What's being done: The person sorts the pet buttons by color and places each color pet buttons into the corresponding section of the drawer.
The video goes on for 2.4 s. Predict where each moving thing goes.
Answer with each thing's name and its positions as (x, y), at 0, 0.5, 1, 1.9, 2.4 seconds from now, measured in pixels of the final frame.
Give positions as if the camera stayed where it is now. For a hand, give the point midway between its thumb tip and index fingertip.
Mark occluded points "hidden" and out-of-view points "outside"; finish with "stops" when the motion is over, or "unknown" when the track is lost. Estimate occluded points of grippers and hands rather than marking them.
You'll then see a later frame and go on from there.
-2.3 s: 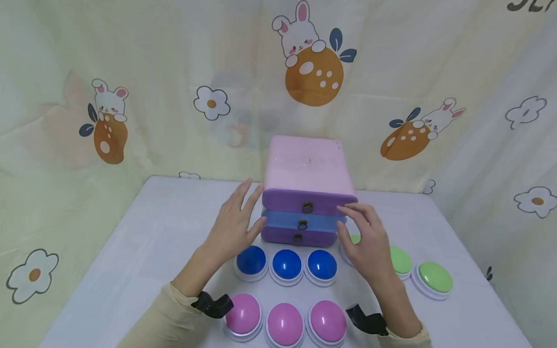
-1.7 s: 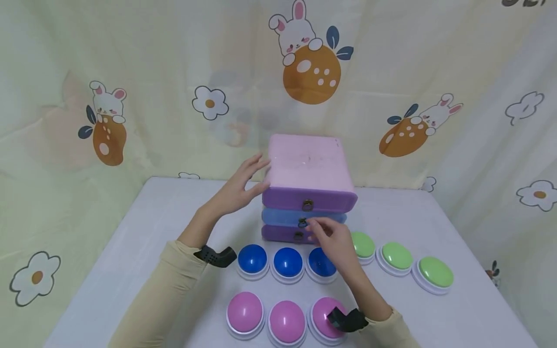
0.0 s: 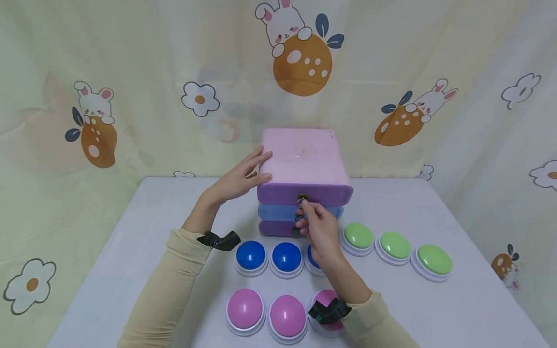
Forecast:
purple drawer with ring pull: (305, 194) (306, 202) (306, 210) (307, 222) (308, 223)
right hand: (310, 201) (310, 209) (310, 221) (310, 237) (311, 239)

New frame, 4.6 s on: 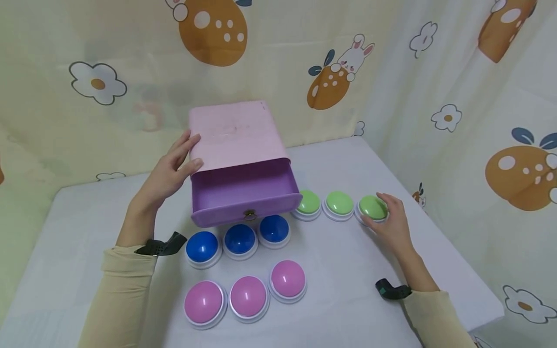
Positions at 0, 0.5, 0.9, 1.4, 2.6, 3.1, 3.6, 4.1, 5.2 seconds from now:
green pet button: (372, 209) (372, 209) (372, 209) (373, 208) (314, 168) (265, 167) (264, 177) (257, 180) (232, 189)
right hand: (376, 205) (380, 208) (378, 210) (377, 206) (319, 170) (273, 167) (270, 177) (259, 180) (236, 189)

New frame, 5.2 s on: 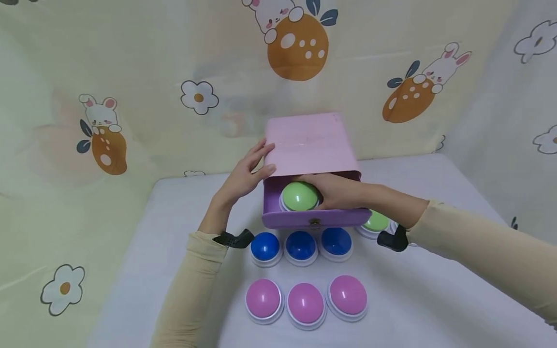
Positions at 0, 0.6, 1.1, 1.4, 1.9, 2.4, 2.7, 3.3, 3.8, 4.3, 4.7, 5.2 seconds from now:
green pet button: (299, 197) (288, 196) stops
green pet button: (406, 231) (406, 231) (406, 231) (406, 231) (406, 231) (406, 231) (406, 231) (409, 231) (410, 232) (408, 227) (398, 213) (373, 208)
right hand: (304, 198) (294, 193) (308, 193) (339, 181) (407, 179) (417, 213) (417, 214) (411, 223) (410, 225) (411, 218) (405, 203) (393, 189)

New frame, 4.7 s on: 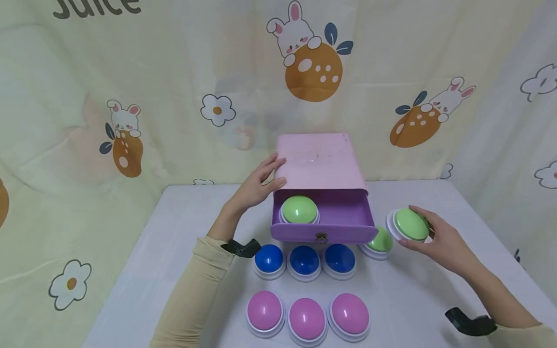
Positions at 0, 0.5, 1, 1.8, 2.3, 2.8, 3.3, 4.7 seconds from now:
green pet button: (409, 225) (399, 210) (361, 212) (338, 207) (338, 208) (337, 205) (334, 200) (311, 193)
right hand: (411, 223) (400, 207) (368, 208) (345, 202) (344, 207) (345, 209) (350, 207) (337, 201)

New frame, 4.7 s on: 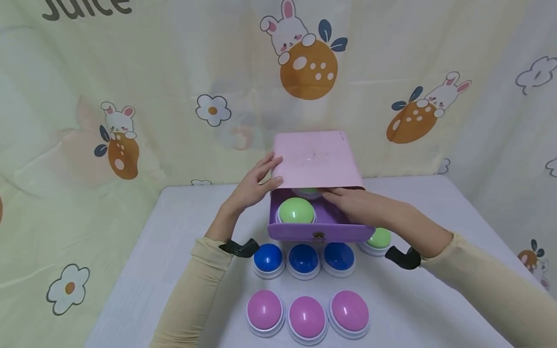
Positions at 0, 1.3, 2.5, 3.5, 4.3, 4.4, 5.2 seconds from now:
green pet button: (377, 240) (377, 240) (378, 236) (390, 213) (385, 190) (381, 191) (353, 204)
right hand: (333, 200) (406, 184) (382, 233) (393, 211) (392, 187) (389, 188) (362, 200)

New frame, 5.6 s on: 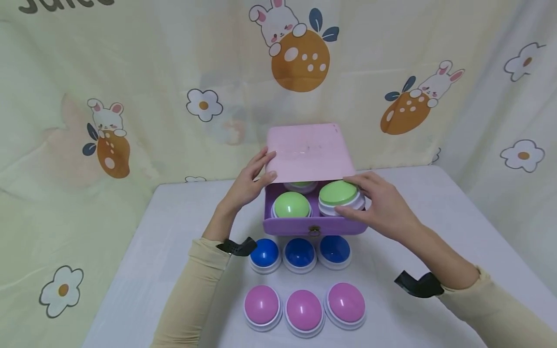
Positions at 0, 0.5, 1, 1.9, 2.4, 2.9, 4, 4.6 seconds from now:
purple drawer with ring pull: (315, 220) (315, 220) (315, 220) (315, 220) (314, 221) (311, 217) (310, 197) (310, 192)
right hand: (347, 195) (341, 199) (344, 203) (346, 200) (351, 201) (344, 197) (341, 176) (345, 171)

